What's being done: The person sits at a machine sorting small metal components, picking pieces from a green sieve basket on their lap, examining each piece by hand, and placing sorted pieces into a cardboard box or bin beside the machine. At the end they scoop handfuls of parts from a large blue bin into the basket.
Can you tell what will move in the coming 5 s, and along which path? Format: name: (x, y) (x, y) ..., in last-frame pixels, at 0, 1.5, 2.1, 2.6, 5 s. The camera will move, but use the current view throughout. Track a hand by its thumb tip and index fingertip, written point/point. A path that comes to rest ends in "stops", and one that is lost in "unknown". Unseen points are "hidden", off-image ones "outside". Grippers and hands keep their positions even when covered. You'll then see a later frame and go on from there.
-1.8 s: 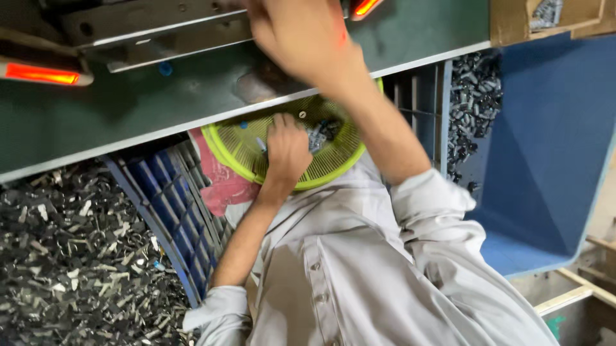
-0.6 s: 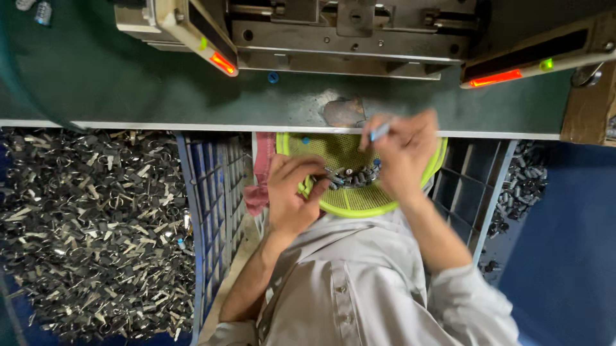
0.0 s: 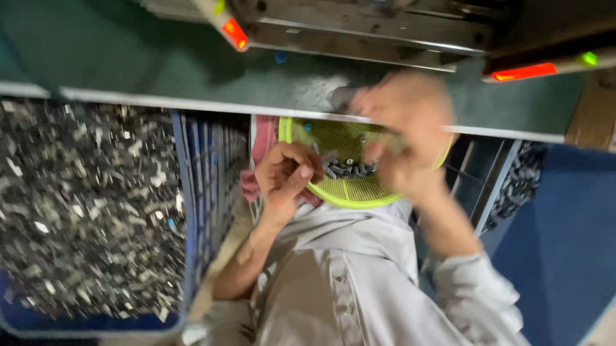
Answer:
left hand: (310, 167)/(308, 163) (324, 178)/(322, 176) (333, 174)/(326, 154) (332, 181)/(335, 174) (351, 173)/(350, 171)
right hand: (368, 129)/(363, 102) (403, 100)/(398, 84) (371, 169)/(363, 158) (350, 162)/(365, 156) (394, 80)/(387, 78)

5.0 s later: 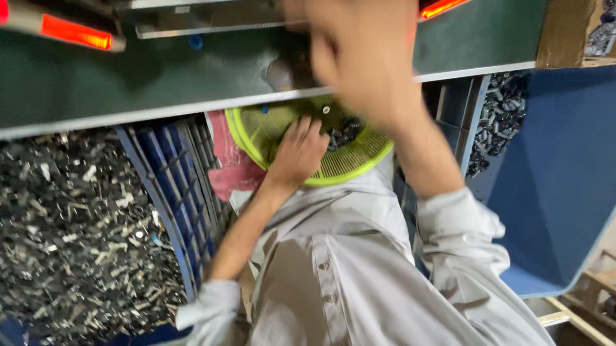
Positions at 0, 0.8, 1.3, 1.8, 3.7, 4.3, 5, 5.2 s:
small grey cylinder: hidden (313, 134) outside hidden hidden hidden hidden hidden
handful of grey cylindrical parts: (345, 134) (345, 134) (345, 134) (345, 134) (345, 134) (345, 137) (314, 159) (311, 160)
left hand: (321, 146)/(320, 144) (297, 144)/(292, 132) (269, 150)/(268, 139) (249, 165)/(269, 167) (297, 164)/(295, 156) (327, 142)/(331, 139) (300, 163)/(299, 157) (303, 171)/(298, 163)
right hand: (326, 36)/(317, 35) (319, 133)/(335, 115) outside outside (323, 44)/(314, 35) (357, 139)/(351, 121) (314, 173)/(319, 155) (307, 173)/(315, 158)

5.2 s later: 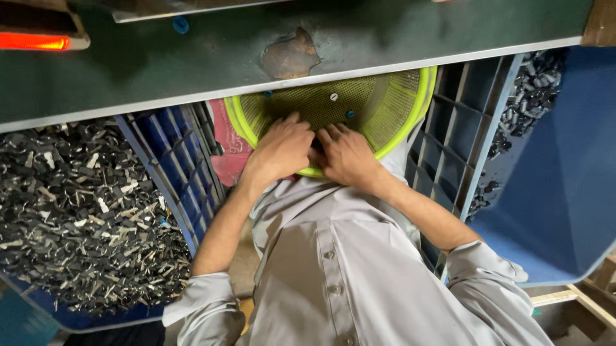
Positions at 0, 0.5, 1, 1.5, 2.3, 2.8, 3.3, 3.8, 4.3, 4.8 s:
handful of grey cylindrical parts: (317, 143) (323, 136) (377, 134) (377, 141) (378, 153) (415, 146) (411, 144) (373, 141) (480, 121) outside
left hand: (308, 154)/(303, 146) (303, 133)/(307, 129) (326, 146)/(325, 144) (257, 149)/(260, 150) (333, 90)/(341, 75) (308, 83)/(306, 75) (331, 123)/(349, 109) (337, 140)/(343, 131) (376, 161)/(386, 148) (355, 181)/(365, 178)
right hand: (312, 157)/(321, 140) (320, 174)/(323, 164) (379, 112)/(371, 122) (292, 133)/(289, 120) (363, 140)/(357, 142) (417, 126)/(403, 128) (414, 129)/(402, 125) (380, 119)/(364, 121) (361, 117)/(351, 124) outside

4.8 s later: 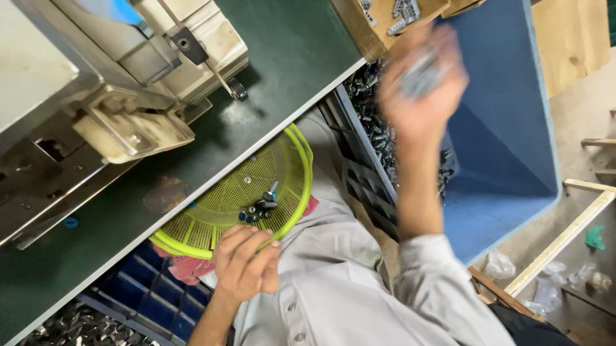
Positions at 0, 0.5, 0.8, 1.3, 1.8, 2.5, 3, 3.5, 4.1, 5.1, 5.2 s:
small grey cylinder: hidden hidden hidden hidden hidden hidden hidden (203, 240) (209, 224) hidden hidden
left hand: (272, 247)/(273, 244) (247, 212)/(240, 196) (247, 175)/(251, 158) (245, 200)/(238, 193) (221, 244)/(213, 241) (209, 252)/(226, 251) (237, 228)/(247, 231) (196, 251)/(176, 248) (194, 256)/(175, 252) (287, 194)/(285, 186) (288, 200)/(285, 190)

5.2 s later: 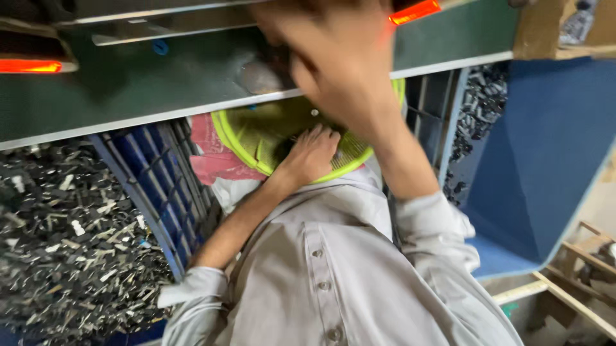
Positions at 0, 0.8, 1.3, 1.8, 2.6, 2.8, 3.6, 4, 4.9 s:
small grey cylinder with blue cap: hidden hidden (279, 157) (292, 146) (312, 130) (323, 99) hidden hidden hidden
handful of blue and silver caps: hidden (280, 144) (280, 144) (280, 144) (280, 144) (280, 144) (305, 144) (311, 144) hidden
left hand: (330, 152)/(332, 141) (310, 144)/(306, 137) (275, 151)/(277, 149) (268, 159)/(277, 160) (242, 195)/(234, 179) (248, 196)/(244, 175) (305, 150)/(320, 128) (292, 160)/(304, 142) (296, 154)/(297, 151)
right hand: (308, 53)/(288, 32) (321, 130)/(341, 122) (300, 4)/(310, 1) (289, 16)/(286, 9) (305, 130)/(326, 118) (320, 93)/(350, 87) unknown

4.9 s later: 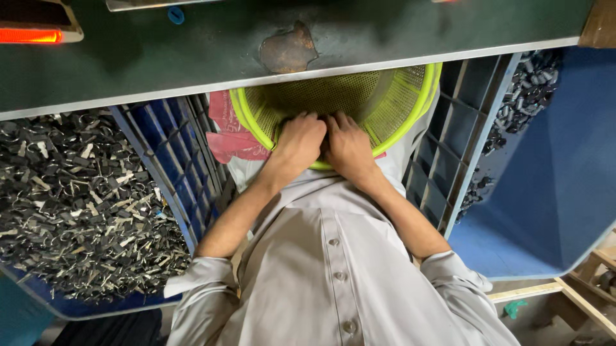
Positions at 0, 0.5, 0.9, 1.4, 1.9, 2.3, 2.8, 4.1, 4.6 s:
handful of blue and silver caps: hidden hidden hidden hidden (404, 135) (376, 136) (393, 148) (370, 141) (380, 144)
left hand: (315, 135)/(316, 132) (292, 127)/(301, 116) (295, 126)/(302, 121) (328, 117)/(352, 113) (315, 140)/(312, 133) (347, 132)/(361, 132) (316, 126)/(321, 118) (343, 129)/(349, 126) (316, 130)/(314, 120)
right hand: (324, 144)/(326, 121) (315, 153)/(316, 144) (313, 151)/(321, 147) (346, 137)/(343, 130) (411, 108)/(403, 118) (390, 108)/(382, 112) (395, 105)/(400, 120) (371, 105)/(373, 116) (386, 105)/(388, 119)

